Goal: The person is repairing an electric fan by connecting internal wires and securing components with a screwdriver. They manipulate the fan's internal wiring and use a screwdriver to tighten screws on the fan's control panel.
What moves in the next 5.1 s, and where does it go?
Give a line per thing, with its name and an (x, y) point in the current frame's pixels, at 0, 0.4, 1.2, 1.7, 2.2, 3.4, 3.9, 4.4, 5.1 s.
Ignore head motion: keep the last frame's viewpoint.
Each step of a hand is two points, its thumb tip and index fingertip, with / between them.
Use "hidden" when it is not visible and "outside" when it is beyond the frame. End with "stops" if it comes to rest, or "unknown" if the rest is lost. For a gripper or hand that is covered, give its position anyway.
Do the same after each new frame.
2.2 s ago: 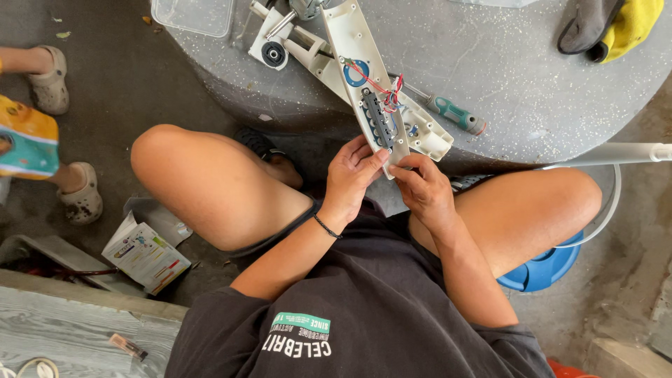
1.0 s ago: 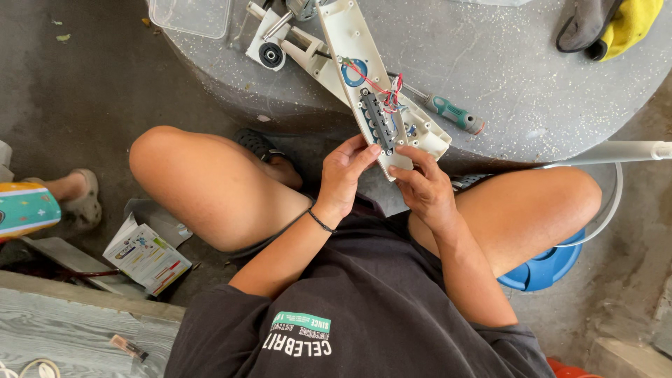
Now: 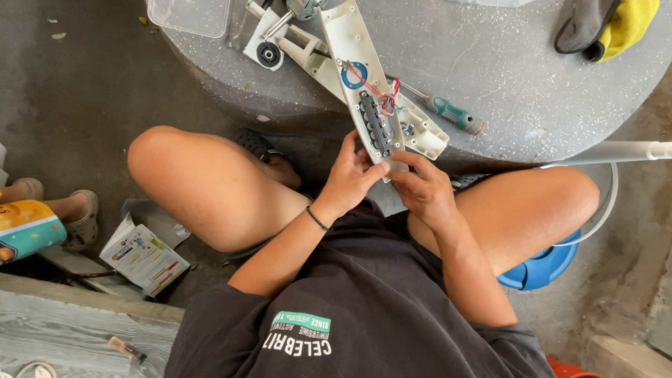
white fan control panel cover with blue button face: (363, 88) (362, 88) (371, 82) (378, 85) (388, 65) (382, 66) (396, 58) (432, 63) (442, 71)
green-handled screwdriver: (439, 106) (437, 103) (431, 169) (429, 167) (429, 146) (487, 128) (469, 71) (461, 90) hidden
left hand: (383, 165)/(369, 130) (381, 164)/(364, 128) (372, 154)/(350, 117) (371, 150)/(349, 112) (372, 132)/(356, 87) (376, 129)/(361, 97) (376, 130)/(360, 92) (397, 155)/(405, 107) (421, 175)/(410, 112)
right hand: (394, 180)/(390, 174) (460, 131)/(472, 102) (452, 188)/(472, 169) (446, 189)/(462, 165) (463, 169)/(445, 156) (544, 122)/(549, 122) (478, 98)/(496, 94) (418, 114)/(419, 100) (432, 126)/(429, 91)

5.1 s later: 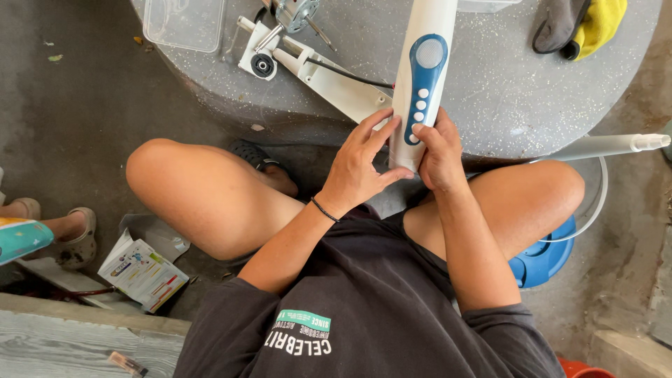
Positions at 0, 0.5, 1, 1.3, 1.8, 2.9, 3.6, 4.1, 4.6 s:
white fan control panel cover with blue button face: (424, 77) (422, 77) (425, 77) (426, 77) (422, 77) (423, 79) (417, 78) (406, 79) (406, 78)
right hand: (419, 129)/(414, 96) (414, 142)/(414, 99) (420, 118)/(415, 90) (421, 121)/(414, 94) (411, 141)/(415, 95) (421, 132)/(405, 95) (418, 146)/(416, 99) (422, 148)/(414, 102) (413, 132)/(410, 102)

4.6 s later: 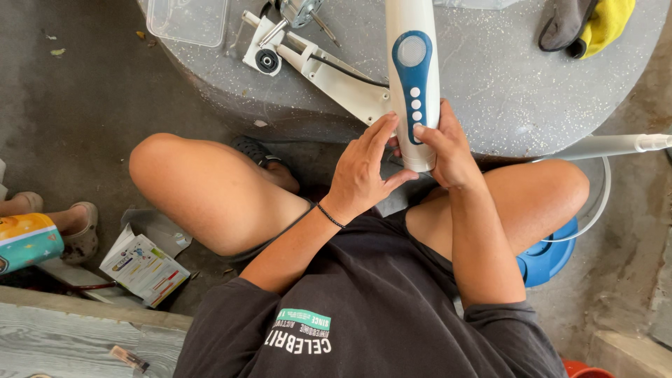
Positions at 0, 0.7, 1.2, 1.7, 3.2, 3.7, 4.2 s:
white fan control panel cover with blue button face: (413, 76) (409, 76) (406, 77) (362, 101) (357, 120) (377, 101) (412, 71)
left hand: (415, 177)/(391, 116) (415, 178)/(398, 122) (409, 176)/(390, 114) (382, 140)/(376, 117) (393, 152)/(372, 136) (372, 124)/(374, 125) (288, 71)/(303, 61)
right hand: (419, 131)/(416, 100) (416, 129)/(419, 104) (412, 140)/(419, 106) (394, 160)/(398, 123) (404, 184)/(409, 157) (424, 158)/(442, 114) (424, 127)/(449, 103)

